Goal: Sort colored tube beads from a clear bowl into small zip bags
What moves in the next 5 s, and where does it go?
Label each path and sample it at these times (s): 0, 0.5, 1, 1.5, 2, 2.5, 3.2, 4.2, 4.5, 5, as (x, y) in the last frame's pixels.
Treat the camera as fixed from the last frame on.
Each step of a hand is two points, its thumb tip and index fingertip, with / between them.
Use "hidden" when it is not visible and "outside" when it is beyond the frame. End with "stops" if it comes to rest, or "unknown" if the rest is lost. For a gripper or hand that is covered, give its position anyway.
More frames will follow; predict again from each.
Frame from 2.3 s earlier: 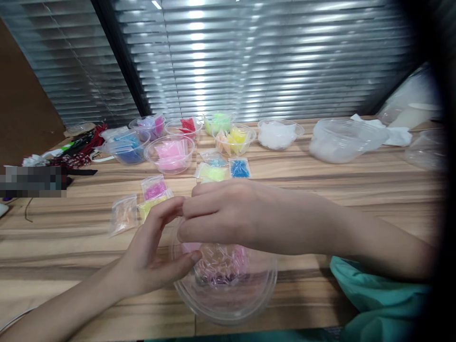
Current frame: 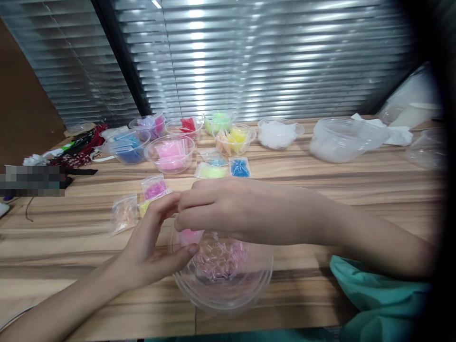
small zip bag of pink beads: (190, 235) (181, 224) (186, 218) (186, 218) (187, 219) stops
clear bowl of loose pink tube beads: (222, 257) (218, 243) (213, 237) stops
left hand: (190, 243)/(182, 196) (192, 234)/(182, 190) (189, 227)/(184, 189) (187, 228)/(184, 189) (190, 229)/(186, 190) (190, 230)/(187, 191) (189, 231)/(187, 192) stops
right hand: (203, 224)/(186, 247) (202, 220)/(197, 237) (206, 245)/(204, 247) (212, 243)/(229, 255) (213, 237)/(232, 252) (213, 237)/(233, 251) (207, 239)/(219, 249) (227, 205)/(226, 219) (212, 199)/(210, 209) (207, 203)/(180, 205)

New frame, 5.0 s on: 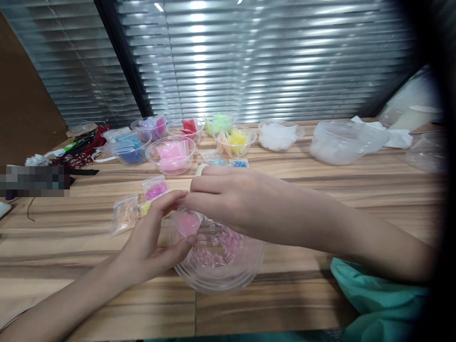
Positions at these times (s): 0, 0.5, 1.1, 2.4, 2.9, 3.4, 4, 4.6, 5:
right hand: (207, 204)/(181, 205) (205, 203)/(189, 209) (211, 209)/(202, 219) unknown

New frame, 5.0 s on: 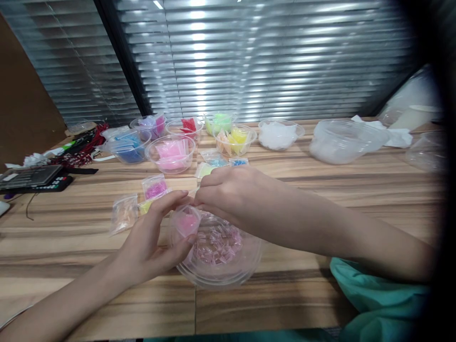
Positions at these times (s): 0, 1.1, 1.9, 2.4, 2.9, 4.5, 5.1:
small zip bag of pink beads: (187, 222) (187, 227) (187, 231) (188, 232) stops
clear bowl of loose pink tube beads: (216, 239) (216, 239) (218, 242) (219, 244) (219, 244) stops
left hand: (188, 233)/(184, 191) (191, 235)/(175, 192) (190, 237)/(174, 195) (190, 239)/(174, 195) (191, 239)/(175, 195) (193, 238)/(181, 194) (192, 239)/(181, 196)
right hand: (206, 203)/(211, 221) (200, 220)/(195, 240) (199, 225)/(197, 239) (199, 215)/(193, 233) unknown

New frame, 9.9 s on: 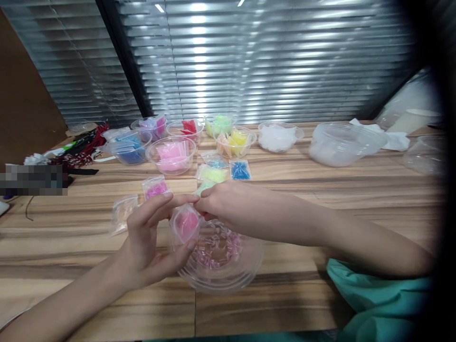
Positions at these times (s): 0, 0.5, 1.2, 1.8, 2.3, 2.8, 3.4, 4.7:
small zip bag of pink beads: (186, 224) (187, 227) (188, 231) (187, 229) (187, 230) (187, 230) (175, 230) (184, 226)
clear bowl of loose pink tube beads: (217, 243) (216, 240) (215, 239) (212, 237) (214, 242) (213, 241) (203, 255) (205, 251)
left hand: (189, 239)/(171, 197) (191, 243)/(166, 200) (193, 245)/(170, 199) (194, 243)/(177, 199) (193, 243)/(178, 200) (194, 244)/(177, 200) (195, 243)/(165, 193) (201, 236)/(187, 188)
right hand: (214, 215)/(223, 228) (198, 191)/(190, 209) (189, 213)/(183, 223) (221, 225)/(219, 235) (218, 259)/(242, 268) (208, 262)/(235, 267) (209, 221)/(209, 229) (199, 210)/(187, 212)

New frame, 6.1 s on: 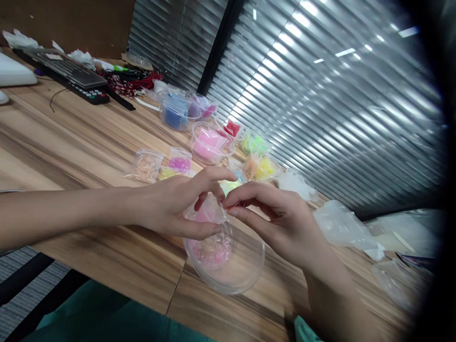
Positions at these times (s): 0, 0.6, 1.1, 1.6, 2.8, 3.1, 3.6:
right hand: (229, 210)/(225, 207) (231, 206)/(236, 210) (233, 205)/(237, 211) (228, 208)/(225, 204) (225, 207)/(216, 200) (227, 209)/(216, 205) (226, 208)/(215, 206)

